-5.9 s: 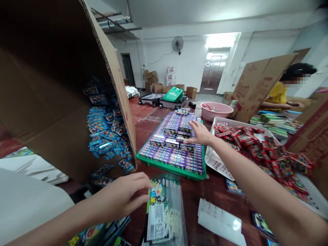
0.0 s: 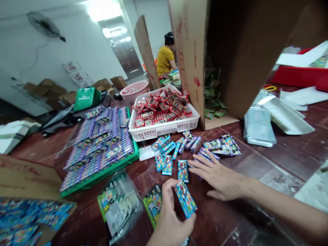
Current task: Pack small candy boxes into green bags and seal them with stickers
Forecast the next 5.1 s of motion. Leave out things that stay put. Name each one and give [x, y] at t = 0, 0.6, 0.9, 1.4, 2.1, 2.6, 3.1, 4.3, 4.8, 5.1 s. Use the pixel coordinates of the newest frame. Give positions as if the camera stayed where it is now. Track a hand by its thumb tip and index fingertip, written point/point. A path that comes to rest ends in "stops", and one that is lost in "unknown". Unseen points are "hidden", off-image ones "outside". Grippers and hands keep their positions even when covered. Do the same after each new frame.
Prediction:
green printed bag: [154, 206] [154, 206] [154, 206] [154, 206] [154, 206] [154, 206] [154, 206] [154, 206] [174, 215] [176, 216]
blue candy box: [185, 199] [196, 215] [201, 214] [208, 210] hidden hidden hidden [203, 214] stops
purple candy box: hidden [208, 209] [211, 209] hidden hidden hidden [207, 200] [207, 200] [207, 200] [214, 208]
red candy box: hidden hidden hidden hidden hidden hidden [174, 116] [236, 201] [230, 202] hidden
green candy box: hidden hidden hidden hidden hidden hidden [243, 141] [257, 195] [244, 199] [243, 194]
left hand: [187, 212]/[180, 181] [208, 234]/[195, 192] [213, 230]/[203, 189] [220, 225]/[200, 185] [180, 133]/[177, 119] [181, 105]/[171, 98] [178, 107]/[174, 103] [241, 217]/[233, 178] [193, 242]/[201, 196] [166, 231]/[196, 225]
right hand: [211, 193]/[190, 173] [217, 227]/[197, 191] [219, 228]/[204, 187] [220, 203]/[234, 196] [213, 115]/[217, 99] [210, 101]/[212, 98] [254, 149]/[248, 139] [263, 206]/[248, 177] [269, 221]/[257, 200] outside/[214, 202]

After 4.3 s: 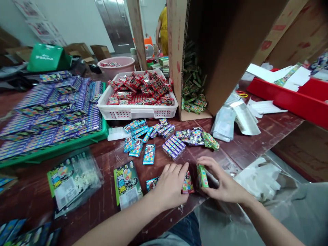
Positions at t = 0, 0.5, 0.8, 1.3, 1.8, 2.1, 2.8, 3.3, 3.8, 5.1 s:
green printed bag: [128, 187] [131, 195] [135, 195] [131, 219] [134, 216] [137, 211] [141, 208] [144, 204] [135, 206] [141, 204]
blue candy box: [152, 184] [152, 184] [152, 184] [148, 198] [143, 208] [139, 204] hidden hidden hidden hidden
purple candy box: [164, 182] [164, 182] [169, 189] [167, 191] [164, 193] [163, 195] [159, 201] hidden hidden hidden
red candy box: [188, 182] [183, 184] hidden hidden hidden [172, 194] [163, 201] [164, 195] [149, 191] hidden
green candy box: [202, 177] [194, 181] [193, 177] [188, 180] [182, 184] [179, 182] [172, 178] [170, 191] [156, 191] hidden
left hand: [187, 195]/[189, 164] [139, 215]/[156, 177] [115, 207]/[145, 201] [121, 244]/[132, 201] [130, 232]/[133, 197] [134, 230]/[135, 194] [137, 223]/[140, 189] [143, 220]/[147, 185] [133, 220]/[135, 186] [128, 182]/[133, 175]
right hand: [204, 185]/[199, 163] [207, 197]/[203, 182] [178, 218]/[167, 182] [159, 210]/[150, 187] [154, 219]/[146, 197] [165, 224]/[153, 184] [158, 222]/[146, 189] [164, 208]/[155, 183] [161, 208]/[152, 179] [131, 167]/[125, 161]

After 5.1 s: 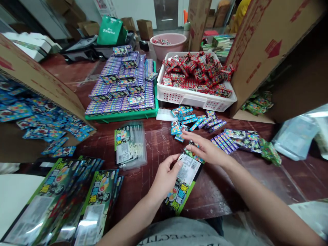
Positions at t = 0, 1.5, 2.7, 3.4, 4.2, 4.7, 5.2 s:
green printed bag: [183, 182] [173, 178] [184, 164] [169, 181] stops
white sticker sheet: [165, 115] [165, 115] [165, 115] [166, 119] [158, 143] [158, 151] [149, 143]
left hand: [183, 161]/[184, 155] [170, 154]/[173, 154] [172, 155]/[172, 155] [167, 132]/[169, 126] [147, 134]/[147, 134] [147, 138]/[148, 141] [174, 153]/[177, 149]
right hand: [188, 149]/[182, 141] [184, 160]/[181, 156] [257, 123]/[257, 117] [170, 116]/[170, 109] [153, 134]/[160, 137] [149, 135]/[148, 124] [182, 146]/[181, 128]

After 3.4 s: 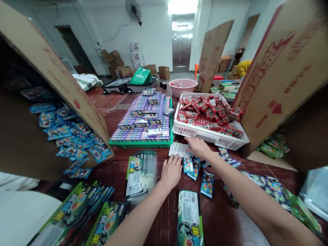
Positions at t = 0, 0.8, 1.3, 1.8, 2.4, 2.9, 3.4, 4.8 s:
green printed bag: [190, 220] [190, 220] [190, 220] [190, 220] [199, 240] [191, 217] [204, 232] outside
white sticker sheet: [180, 150] [172, 177] [173, 187] [165, 176] stops
left hand: [182, 165]/[183, 158] [166, 168]/[165, 167] [166, 172]/[165, 174] [190, 191]/[192, 187] [193, 200]/[198, 194] [178, 192]/[177, 175] [188, 216]/[181, 203] [209, 215]/[207, 215]
right hand: [185, 149]/[185, 141] [173, 170]/[177, 172] [170, 171]/[168, 158] [200, 187]/[199, 165] [200, 201]/[203, 170] [218, 200]/[224, 175] [212, 207]/[226, 179] [223, 216]/[227, 183]

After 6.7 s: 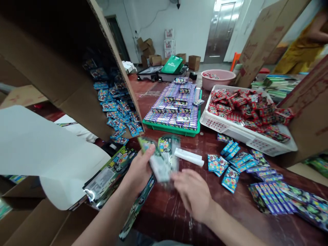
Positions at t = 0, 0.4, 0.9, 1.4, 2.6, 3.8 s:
green printed bag: [158, 161] [195, 203] [202, 198] [211, 200] [205, 213] [205, 213]
blue candy box: [231, 179] [231, 179] [231, 179] [231, 179] [249, 188] [274, 238]
purple candy box: hidden hidden hidden hidden [200, 122] [264, 236]
left hand: [157, 146]/[158, 145] [208, 195]/[212, 177] [223, 201]/[225, 184] [226, 192]/[223, 195] [210, 129]/[211, 118] [246, 232]/[255, 192]
right hand: [180, 189]/[169, 184] [211, 177]/[206, 164] [223, 187]/[225, 184] [243, 190]/[238, 181] [253, 205]/[255, 171] outside/[278, 217]

